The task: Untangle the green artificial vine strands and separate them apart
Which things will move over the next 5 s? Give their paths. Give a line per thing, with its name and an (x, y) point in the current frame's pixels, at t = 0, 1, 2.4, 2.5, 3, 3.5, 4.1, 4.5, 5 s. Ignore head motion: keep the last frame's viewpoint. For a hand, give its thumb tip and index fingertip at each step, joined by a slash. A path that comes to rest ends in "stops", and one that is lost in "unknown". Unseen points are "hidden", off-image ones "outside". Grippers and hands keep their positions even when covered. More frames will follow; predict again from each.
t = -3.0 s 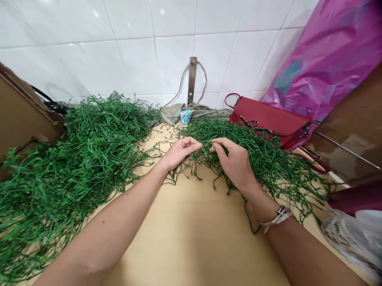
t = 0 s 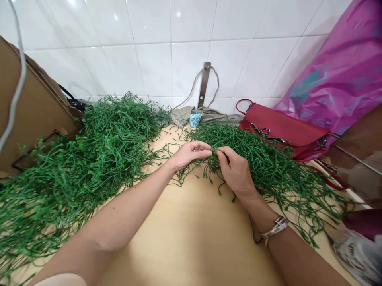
green artificial vine sprig: (214, 153) (214, 154) (259, 107) (257, 91) (251, 103) (264, 103) (258, 106) (266, 111) (270, 85)
left hand: (213, 153)/(209, 150) (218, 154)/(207, 156) (251, 100)/(241, 108) (254, 93)/(243, 103) (249, 102)/(239, 111) (262, 102)/(250, 113) (254, 108)/(246, 115) (280, 91)/(270, 100) (272, 86)/(257, 95)
right hand: (216, 152)/(212, 157) (219, 155)/(214, 155) (307, 76)/(287, 81) (292, 69)/(270, 84) (255, 100)/(252, 103) (273, 104)/(267, 107) (266, 98)/(261, 107) (296, 109)/(286, 110) (277, 92)/(265, 94)

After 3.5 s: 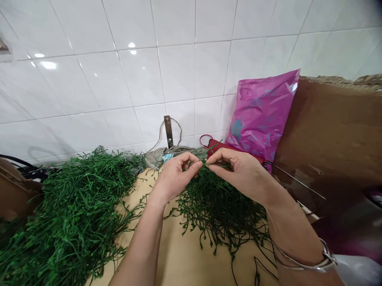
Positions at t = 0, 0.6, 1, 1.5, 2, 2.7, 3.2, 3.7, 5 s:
green artificial vine sprig: (205, 163) (205, 160) (212, 163) (203, 154) (202, 156) (204, 157) (206, 159) stops
left hand: (203, 163)/(199, 169) (202, 163)/(199, 168) (208, 162)/(205, 167) (202, 157)/(197, 160) (202, 158)/(198, 160) (204, 160)/(202, 161) (204, 163)/(204, 165) (202, 164)/(198, 171) (203, 165)/(200, 171)
right hand: (210, 165)/(207, 167) (208, 153)/(207, 160) (233, 154)/(228, 154) (207, 160)/(203, 159) (208, 160)/(201, 161) (205, 162)/(205, 162) (205, 166)/(211, 163) (204, 165)/(203, 169) (207, 163)/(201, 164)

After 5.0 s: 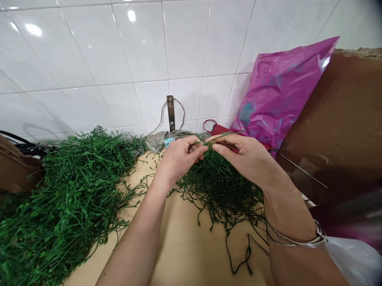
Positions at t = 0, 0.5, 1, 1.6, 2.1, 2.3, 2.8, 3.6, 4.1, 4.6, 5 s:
green artificial vine sprig: (211, 143) (210, 147) (212, 142) (216, 133) (206, 145) (207, 148) (210, 156) (193, 128) (209, 139) (216, 132) (199, 126)
left hand: (209, 147)/(204, 154) (207, 151)/(204, 152) (208, 146)/(206, 151) (187, 131)/(187, 135) (208, 149)/(210, 139) (207, 148)/(206, 155) (215, 158)/(213, 167) (199, 137)/(199, 139) (210, 141)/(204, 140) (211, 134)/(205, 134) (204, 134)/(197, 136)
right hand: (213, 146)/(206, 146) (210, 152)/(208, 153) (223, 142)/(223, 143) (219, 134)/(221, 134) (210, 143)/(208, 142) (212, 143)/(207, 143) (215, 144)/(212, 146) (225, 133)/(217, 129) (209, 146)/(208, 147) (225, 138)/(227, 139) (242, 129)/(231, 126)

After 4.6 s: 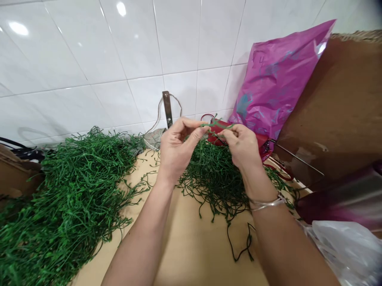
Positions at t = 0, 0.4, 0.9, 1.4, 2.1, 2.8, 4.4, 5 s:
green artificial vine sprig: (213, 126) (195, 120) (181, 121) (180, 118) (198, 124) (204, 118) (212, 134) (219, 138)
left hand: (207, 128)/(202, 129) (201, 129)/(194, 132) (193, 127)/(184, 131) (189, 120)/(185, 127) (174, 110)/(190, 121) (203, 130)/(202, 137) (204, 138)/(203, 140) (213, 134)/(213, 142)
right hand: (222, 132)/(224, 132) (238, 122)/(227, 119) (191, 143)/(196, 156) (219, 134)/(213, 140) (200, 140)/(202, 146) (211, 136)/(207, 136) (221, 131)/(216, 137) (228, 138)/(223, 138)

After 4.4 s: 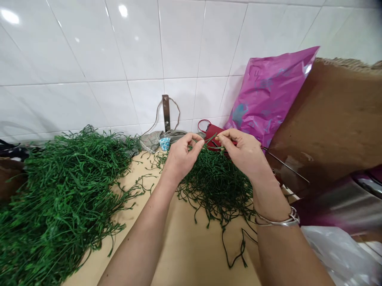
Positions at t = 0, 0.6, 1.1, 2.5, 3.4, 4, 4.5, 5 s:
green artificial vine sprig: (211, 139) (217, 143) (213, 146) (207, 149) (207, 152) (219, 145) (212, 146) (216, 139)
left hand: (203, 142)/(202, 144) (213, 139)/(213, 146) (219, 158)/(220, 161) (206, 145)/(201, 142) (205, 151)/(206, 160) (217, 146)/(221, 155) (182, 133)/(182, 122) (182, 130)/(183, 124)
right hand: (219, 136)/(214, 142) (225, 143)/(221, 143) (214, 146)/(210, 145) (243, 128)/(243, 125) (213, 148)/(208, 153) (229, 133)/(224, 135) (219, 131)/(218, 135) (232, 137)/(226, 142)

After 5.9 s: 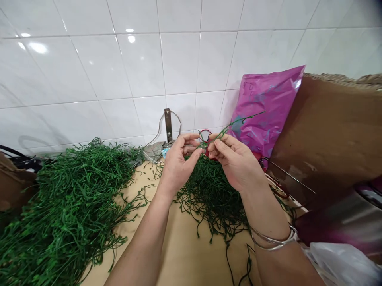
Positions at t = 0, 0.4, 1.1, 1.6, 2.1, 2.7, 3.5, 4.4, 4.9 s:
green artificial vine sprig: (221, 135) (220, 136) (226, 136) (227, 135) (199, 137) (195, 142) (203, 145) (213, 149) (211, 154)
left hand: (201, 150)/(199, 138) (203, 149)/(201, 139) (208, 151)/(210, 139) (210, 166)/(208, 162) (208, 148)/(198, 148) (199, 141)/(192, 143) (208, 146)/(197, 147) (210, 145)/(207, 162) (209, 149)/(205, 162)
right hand: (212, 140)/(210, 140) (215, 138)/(211, 143) (220, 139)/(217, 144) (222, 137)/(218, 142) (212, 142)/(207, 141) (205, 148)/(205, 146) (211, 149)/(211, 149) (241, 142)/(238, 143) (210, 150)/(207, 153)

